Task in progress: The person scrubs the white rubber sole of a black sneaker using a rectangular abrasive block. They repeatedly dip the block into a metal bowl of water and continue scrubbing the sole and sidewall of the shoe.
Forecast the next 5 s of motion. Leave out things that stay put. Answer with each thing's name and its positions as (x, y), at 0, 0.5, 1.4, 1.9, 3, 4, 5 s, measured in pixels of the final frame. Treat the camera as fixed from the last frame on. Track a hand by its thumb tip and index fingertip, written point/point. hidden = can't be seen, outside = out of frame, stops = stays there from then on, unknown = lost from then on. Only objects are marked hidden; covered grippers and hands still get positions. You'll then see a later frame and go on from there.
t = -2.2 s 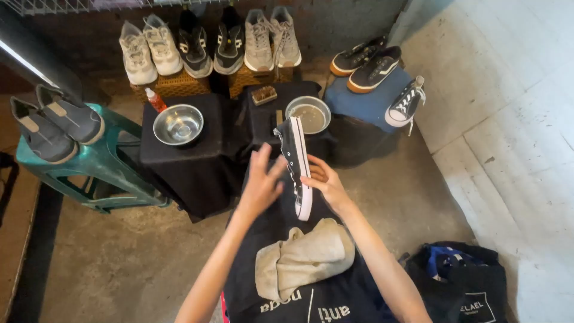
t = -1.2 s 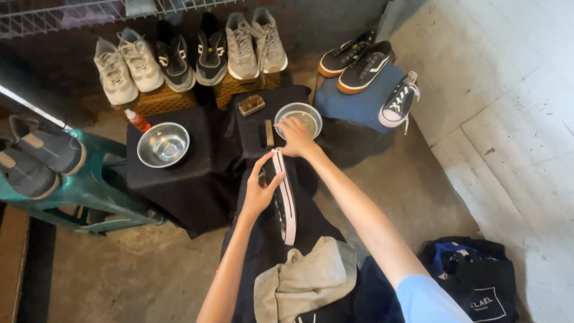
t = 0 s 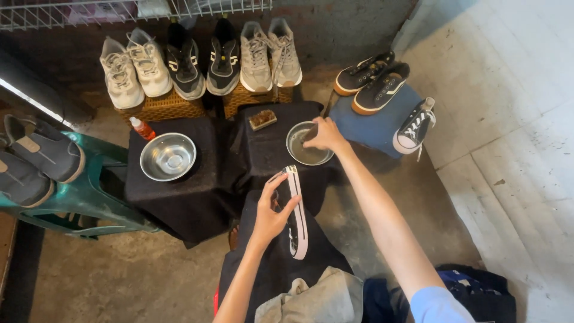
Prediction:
black canvas sneaker with white sole: (295, 212) (296, 215) (298, 225) (299, 224) (302, 228) (303, 208) (303, 208)
rectangular scrubbing block: (313, 135) (311, 131) (321, 137) (319, 143) (318, 250) (314, 229) (312, 210)
left hand: (298, 198)/(286, 174) (301, 204)/(287, 169) (304, 221)/(294, 177) (307, 224)/(294, 175) (308, 227)/(297, 174) (308, 199)/(298, 158) (312, 204)/(297, 158)
right hand: (301, 148)/(313, 122) (296, 136)/(314, 115) (307, 138)/(332, 116) (303, 146)/(325, 121) (318, 232)/(305, 181) (322, 213)/(300, 165) (317, 195)/(296, 148)

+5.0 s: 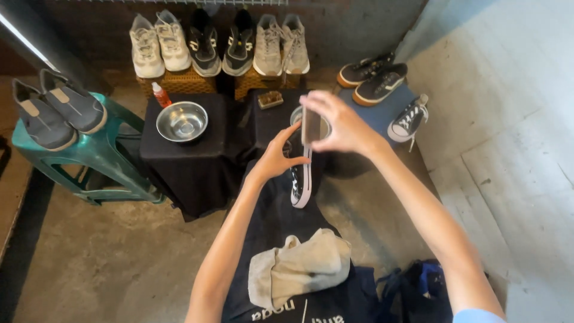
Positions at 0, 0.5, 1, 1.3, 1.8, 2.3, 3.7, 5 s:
rectangular scrubbing block: (311, 126) (312, 151) (316, 129) (315, 138) (316, 142) (318, 132) (318, 159) (334, 130)
left hand: (310, 163)/(300, 122) (309, 166)/(303, 119) (312, 169)/(306, 121) (311, 172)/(305, 123) (311, 172)/(306, 125) (312, 171)/(308, 123) (306, 175)/(304, 125) (310, 176)/(311, 129)
right hand: (315, 150)/(301, 104) (320, 174)/(299, 136) (317, 159)/(313, 109) (318, 166)/(309, 116) (321, 170)/(310, 121) (319, 161)/(315, 110) (317, 173)/(312, 142) (321, 150)/(345, 109)

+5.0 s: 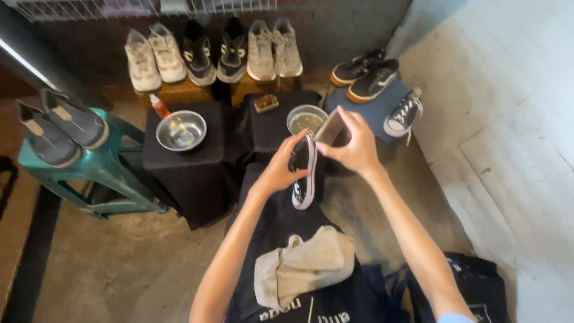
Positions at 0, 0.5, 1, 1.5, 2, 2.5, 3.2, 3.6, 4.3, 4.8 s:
black canvas sneaker with white sole: (304, 170) (306, 171) (302, 170) (303, 171) (298, 166) (300, 166) (298, 164) (297, 163) (299, 165) (293, 164)
rectangular scrubbing block: (330, 128) (331, 127) (333, 131) (338, 132) (313, 160) (312, 147) (306, 143) (305, 145) (309, 146) (306, 166)
left hand: (310, 175)/(308, 129) (315, 177)/(314, 133) (309, 176)/(304, 130) (309, 177)/(305, 134) (301, 169)/(295, 122) (304, 165)/(303, 120) (299, 162)/(297, 116) (299, 161)/(296, 116) (300, 163)/(297, 118) (294, 157)/(289, 115)
right hand: (318, 149)/(339, 107) (318, 143)/(342, 107) (323, 152)/(342, 107) (324, 153)/(348, 107) (313, 177)/(306, 146) (308, 168)/(312, 129) (306, 166)/(302, 125) (307, 168)/(301, 127) (311, 168)/(305, 128) (315, 185)/(297, 149)

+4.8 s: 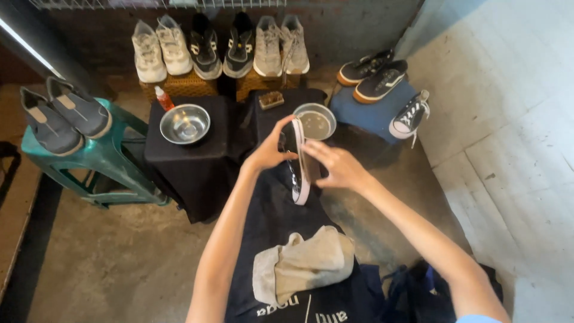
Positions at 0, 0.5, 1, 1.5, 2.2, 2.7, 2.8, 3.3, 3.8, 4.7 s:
black canvas sneaker with white sole: (297, 161) (297, 162) (290, 155) (299, 170) (301, 173) (305, 174) stops
rectangular scrubbing block: (309, 164) (328, 124) (315, 120) (320, 117) (326, 114) (316, 150) (315, 143) (319, 135) (317, 120) (317, 130)
left hand: (298, 155)/(294, 112) (298, 149)/(289, 115) (292, 142)/(279, 111) (301, 153)/(293, 124) (303, 163)/(297, 127) (307, 161)/(302, 125) (307, 162)/(305, 125) (311, 165)/(307, 124) (310, 169)/(303, 130) (309, 166)/(302, 124)
right hand: (318, 183)/(302, 147) (317, 142)/(333, 105) (304, 129)/(326, 108) (308, 126)/(331, 104) (312, 120)/(335, 101) (312, 174)/(312, 128) (314, 168)/(309, 124) (319, 161)/(311, 116) (312, 139)/(312, 104) (318, 154)/(312, 114)

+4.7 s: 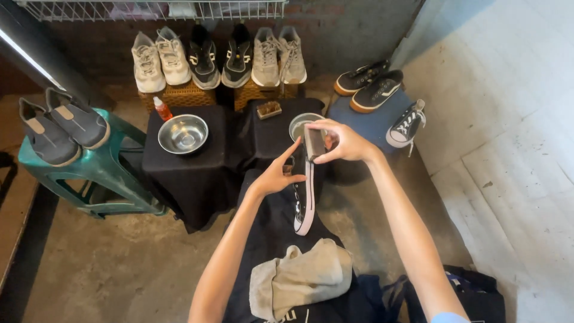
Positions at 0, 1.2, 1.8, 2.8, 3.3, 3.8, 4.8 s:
rectangular scrubbing block: (314, 143) (314, 141) (312, 153) (313, 170) (310, 199) (312, 187) (309, 197)
right hand: (315, 167)/(308, 127) (309, 168)/(312, 117) (311, 178)/(310, 133) (315, 193)/(310, 148) (320, 226)/(302, 179) (312, 213)/(308, 167) (311, 222)/(306, 175)

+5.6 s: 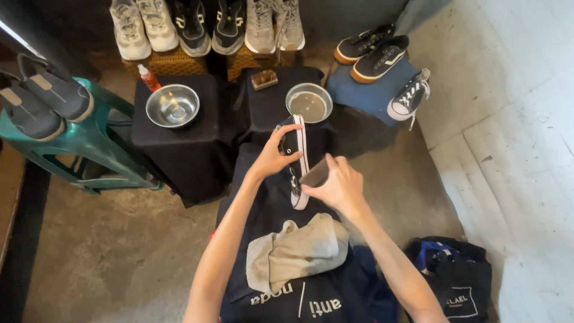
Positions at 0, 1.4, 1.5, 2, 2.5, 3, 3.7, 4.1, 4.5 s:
rectangular scrubbing block: (316, 174) (321, 145) (317, 157) (313, 146) (314, 175) (320, 159) (337, 159) stops
left hand: (302, 154)/(300, 125) (307, 179)/(300, 126) (305, 180)/(298, 127) (296, 142)/(299, 127) (299, 145)/(295, 125) (307, 152)/(303, 125) stops
right hand: (301, 190)/(329, 157) (315, 177)/(326, 120) (313, 187)/(316, 131) (306, 169)/(316, 125) (311, 202)/(316, 153) (309, 181)/(326, 137) (327, 172)/(347, 137) stops

